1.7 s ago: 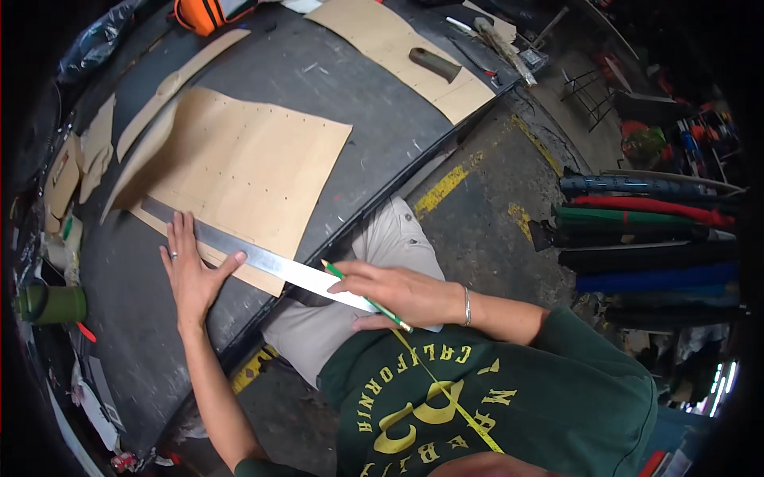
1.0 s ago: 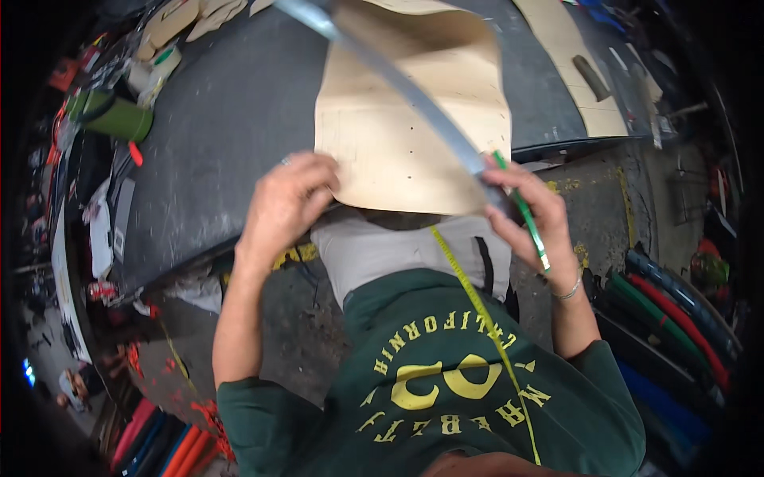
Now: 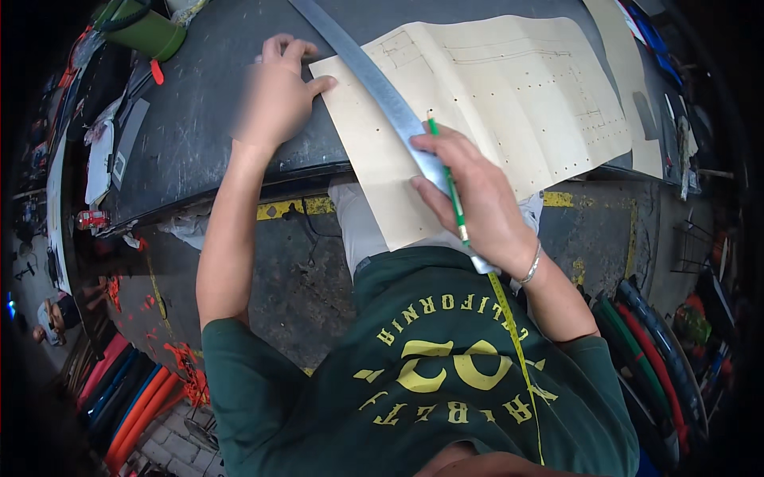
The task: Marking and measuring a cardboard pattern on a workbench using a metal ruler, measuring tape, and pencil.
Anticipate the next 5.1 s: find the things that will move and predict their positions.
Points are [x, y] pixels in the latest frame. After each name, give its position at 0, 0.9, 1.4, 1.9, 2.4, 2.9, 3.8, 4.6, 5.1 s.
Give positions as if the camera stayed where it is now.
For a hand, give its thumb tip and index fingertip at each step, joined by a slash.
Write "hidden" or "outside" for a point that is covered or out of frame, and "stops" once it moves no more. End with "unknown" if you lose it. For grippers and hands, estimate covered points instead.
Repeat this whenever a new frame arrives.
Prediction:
large tan cardboard pattern: [483, 119] [476, 100] [488, 89] [477, 91] [476, 93] [472, 95] [465, 98] [490, 90] [479, 90]
long metal ruler: [394, 107] [370, 134] [371, 130] [370, 129] [370, 133] [365, 133] [355, 132] [358, 138] [358, 138]
green pencil: [451, 188] [431, 156] [417, 84] [405, 85] [401, 88] [418, 114] [398, 158] [414, 73] [396, 81]
left hand: [324, 70]/[319, 46] [358, 127]/[331, 45] [360, 128]/[332, 44] [364, 124]/[322, 49] [364, 122]/[316, 52] unknown
right hand: [428, 182]/[426, 146] [401, 174]/[394, 137] [393, 77]/[394, 71] [380, 83]/[384, 79] [381, 89]/[382, 82] [398, 114]/[397, 108] [380, 196]/[374, 149] [396, 68]/[394, 65] [384, 82]/[383, 79]

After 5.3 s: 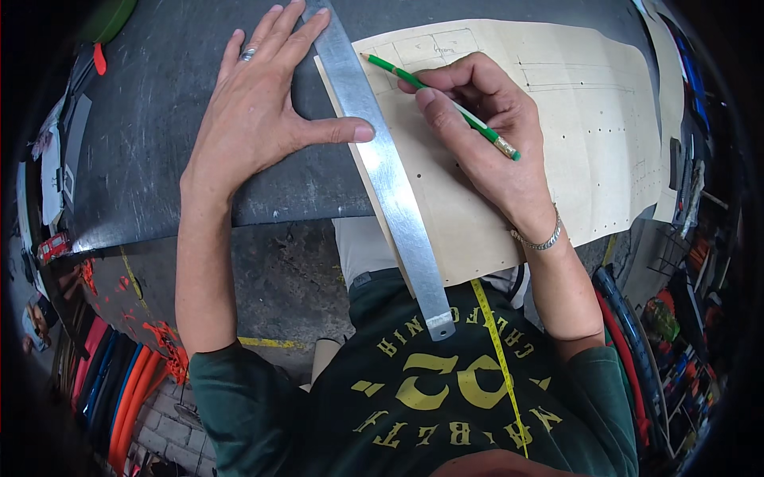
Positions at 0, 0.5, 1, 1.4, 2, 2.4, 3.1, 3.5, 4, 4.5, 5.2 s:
large tan cardboard pattern: [547, 128] [533, 123] [534, 134] [521, 146] [543, 146] [519, 112] [436, 90] [499, 124] [431, 46] [415, 18] [479, 98]
long metal ruler: [379, 158] [379, 158] [382, 155] [373, 160] [614, 141] [633, 196] [570, 164] [568, 157] [630, 214] [489, 153] [460, 147]
green pencil: [444, 100] [458, 147] [472, 175] [444, 252] [587, 287] [575, 320] [558, 273] [562, 278] [590, 323] [512, 253] [598, 224]
right hand: [426, 102]/[425, 93] [443, 151]/[440, 140] [460, 178]/[454, 168] [424, 276]/[428, 247] [564, 290]/[584, 279] [558, 320]/[579, 314] [545, 287]/[561, 269] [545, 288]/[558, 271] [567, 323]/[588, 315] [506, 270]/[512, 256] [572, 218]/[590, 211]

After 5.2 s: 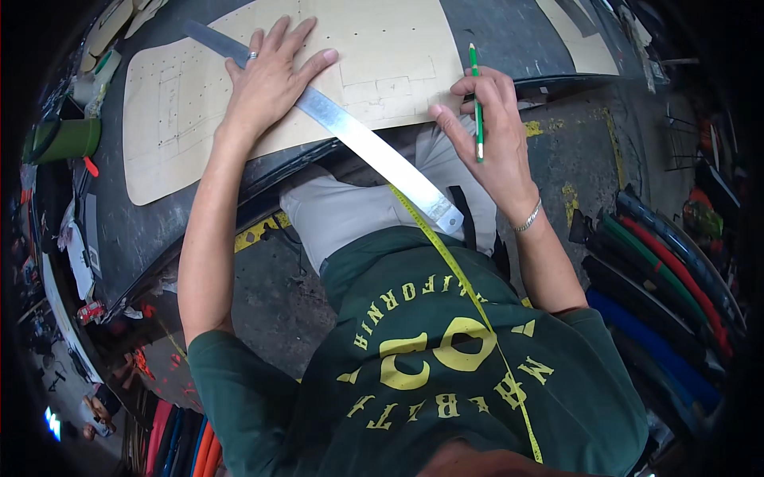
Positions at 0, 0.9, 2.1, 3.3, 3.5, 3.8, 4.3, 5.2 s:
large tan cardboard pattern: [298, 78] [264, 78] [280, 71] [313, 73] [308, 72] [313, 70] [318, 75] [319, 78]
long metal ruler: [334, 119] [332, 106] [323, 101] [331, 105] [329, 102] [330, 103] [327, 106] [326, 109]
green pencil: [477, 101] [488, 80] [492, 109] [515, 79] [516, 71] [486, 78] [487, 88] [491, 82]
left hand: [337, 65]/[313, 27] [385, 71]/[371, 10] [407, 77]/[364, 11] [396, 70]/[358, 11] stops
right hand: [441, 111]/[461, 95] [454, 67]/[452, 47] [448, 89]/[461, 97] [474, 60]/[479, 62] [473, 57]/[481, 54] [431, 68]/[444, 71] [435, 75]/[445, 80] [437, 73]/[449, 77]

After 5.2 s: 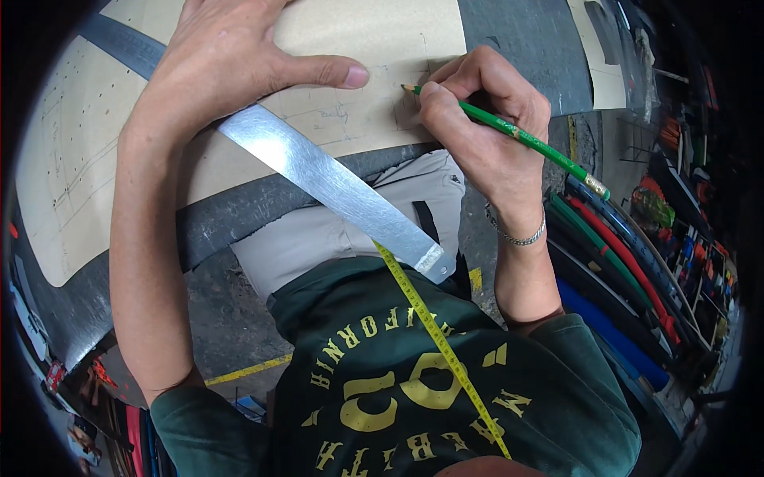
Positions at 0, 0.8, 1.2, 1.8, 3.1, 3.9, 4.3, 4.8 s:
large tan cardboard pattern: [245, 83] [245, 87] [247, 88] [245, 89] [249, 89] [253, 91] [247, 87] [211, 68]
green pencil: [511, 130] [517, 136] [523, 133] [522, 136] [528, 140] [535, 144] [546, 133] [535, 115]
left hand: [365, 80]/outside [373, 81]/outside [369, 84]/outside [350, 82]/outside [362, 78]/outside [366, 77]/outside [361, 52]/outside [334, 12]/outside
right hand: [432, 96]/[449, 105] [437, 95]/[460, 108] [446, 93]/[462, 103] [445, 95]/[458, 105] [459, 92]/[472, 103] [463, 98]/[476, 110] [493, 88]/[502, 101] [475, 70]/[479, 79]

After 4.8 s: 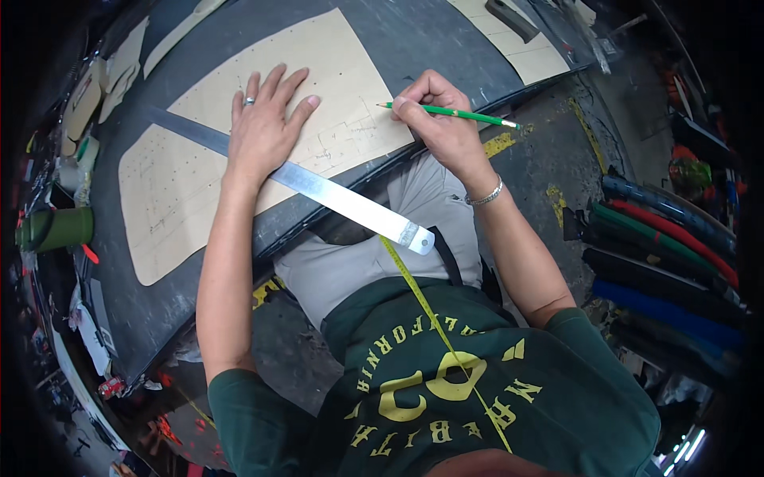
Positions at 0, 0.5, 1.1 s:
large tan cardboard pattern: [257, 149] [258, 142] [261, 166]
long metal ruler: [292, 176] [287, 170] [331, 118]
green pencil: [454, 113] [394, 235] [454, 246]
left hand: [318, 102]/[303, 72] [270, 104]/[254, 72] [215, 175]/[187, 144]
right hand: [397, 105]/[405, 109] [374, 232]/[357, 199] [421, 236]/[415, 202]

